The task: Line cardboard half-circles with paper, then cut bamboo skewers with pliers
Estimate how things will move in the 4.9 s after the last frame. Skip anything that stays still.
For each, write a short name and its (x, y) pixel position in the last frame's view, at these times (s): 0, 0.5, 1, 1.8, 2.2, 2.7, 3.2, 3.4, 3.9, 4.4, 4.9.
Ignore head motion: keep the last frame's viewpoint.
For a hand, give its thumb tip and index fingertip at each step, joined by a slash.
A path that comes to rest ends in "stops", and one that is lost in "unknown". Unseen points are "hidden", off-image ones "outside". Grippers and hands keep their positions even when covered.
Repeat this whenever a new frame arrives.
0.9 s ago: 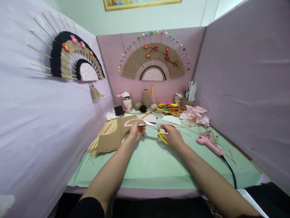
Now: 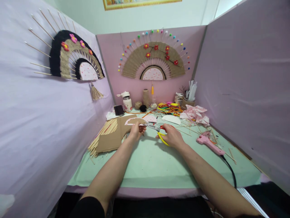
scissors with yellow and red handles: (160, 131) (161, 131) (161, 131) (163, 129) (170, 125) (183, 130) stops
paper-lined cardboard half-circle: (135, 122) (136, 122) (136, 122) (137, 121) (138, 119) (146, 122) (150, 125) (155, 120) (152, 123) (152, 125) (155, 128)
left hand: (141, 123)/(144, 124) (142, 124)/(145, 125) (141, 123)/(144, 125) (141, 123)/(145, 124) (144, 119)/(146, 122) (152, 125)/(153, 132) (156, 128)/(158, 136) (150, 122)/(154, 128) (149, 123)/(149, 127) (151, 125)/(154, 126) (151, 126)/(151, 126)
right hand: (159, 134)/(161, 129) (159, 134)/(162, 132) (158, 135)/(161, 130) (161, 130)/(166, 131) (171, 129)/(175, 125) (166, 125)/(165, 128) (160, 129)/(163, 134) (163, 125)/(166, 131) (166, 123)/(162, 120) (161, 127)/(159, 127) (162, 127)/(162, 130)

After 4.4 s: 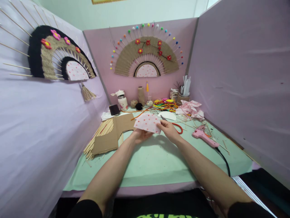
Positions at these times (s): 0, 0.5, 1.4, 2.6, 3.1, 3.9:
paper-lined cardboard half-circle: (148, 123) (151, 125) (151, 128) (153, 127) (152, 128) (153, 125)
left hand: (146, 123)/(150, 124) (146, 124)/(147, 124) (150, 131)/(150, 129) (151, 130)/(153, 129) (151, 127)/(152, 126) (151, 127)/(150, 123)
right hand: (157, 124)/(154, 125) (157, 125)/(158, 128) (156, 125)/(155, 126) (158, 124)/(158, 122) (157, 125)/(158, 128) (158, 124)/(160, 126)

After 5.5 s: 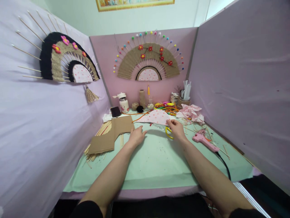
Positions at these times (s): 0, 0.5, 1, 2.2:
paper-lined cardboard half-circle: (158, 117) (166, 111) (164, 111) (157, 121)
paper-lined cardboard half-circle: (142, 119) (142, 119) (150, 114) (128, 118)
left hand: (146, 130)/(143, 126) (146, 132)/(145, 129) (145, 118)/(146, 118) (130, 121)/(129, 119)
right hand: (167, 119)/(169, 124) (173, 115)/(175, 120) (173, 115)/(174, 120) (165, 120)/(167, 122)

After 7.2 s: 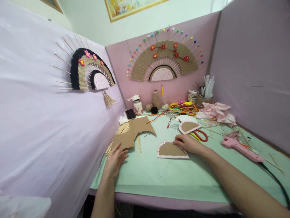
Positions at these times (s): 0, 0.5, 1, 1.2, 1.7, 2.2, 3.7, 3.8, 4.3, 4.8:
cut brown cardboard sheet: (132, 133) (125, 122) (119, 111) (116, 107) stops
jute tassel: (109, 100) (109, 100) (109, 100) (109, 100) (109, 100) (109, 100) (116, 95) (114, 97) (112, 99) (112, 99)

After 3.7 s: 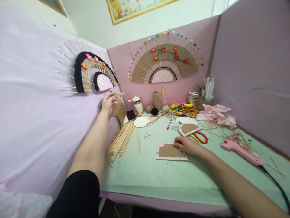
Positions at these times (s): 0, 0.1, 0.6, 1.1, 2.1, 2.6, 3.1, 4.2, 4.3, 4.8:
bunch of bamboo skewers: hidden hidden hidden hidden hidden (123, 128) (151, 118) (162, 110) (165, 108) (161, 112)
jute tassel: (117, 96) (115, 98) (112, 100) stops
left hand: (115, 97)/(115, 93) (114, 98)/(114, 94) (124, 122)/(124, 118) (124, 136)/(124, 137) unknown
right hand: (174, 143)/(176, 147) (174, 143)/(176, 147) (174, 143)/(176, 147) (174, 143)/(176, 147) (174, 144)/(176, 147) (174, 144)/(176, 147) (176, 133)/(174, 130) (158, 120)/(158, 121) (158, 119)/(158, 120) (160, 122)/(160, 122)

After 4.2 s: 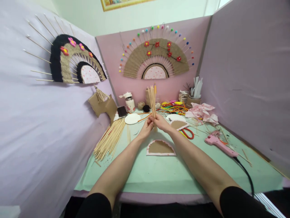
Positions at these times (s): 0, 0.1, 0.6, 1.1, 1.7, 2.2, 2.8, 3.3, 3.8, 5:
bunch of bamboo skewers: (153, 108) (156, 106) (152, 109) (152, 110) (154, 109) (159, 111) (159, 111) (159, 111) (159, 111) (156, 111)
left hand: (155, 121)/(154, 116) (156, 123)/(156, 119) (156, 126)/(155, 129) (153, 125)/(154, 127) (154, 125)/(156, 126) (156, 127)/(158, 127) (156, 127)/(158, 127) (155, 126)/(157, 125) (155, 126)/(156, 123) (154, 125)/(155, 124)
right hand: (149, 117)/(149, 119) (149, 116)/(148, 118) (151, 120)/(151, 120) (152, 121)/(153, 124) (157, 114)/(160, 111) (158, 113)/(157, 111) (158, 112)/(158, 115) (161, 111)/(160, 117) (162, 111)/(161, 117) (162, 114)/(160, 109)

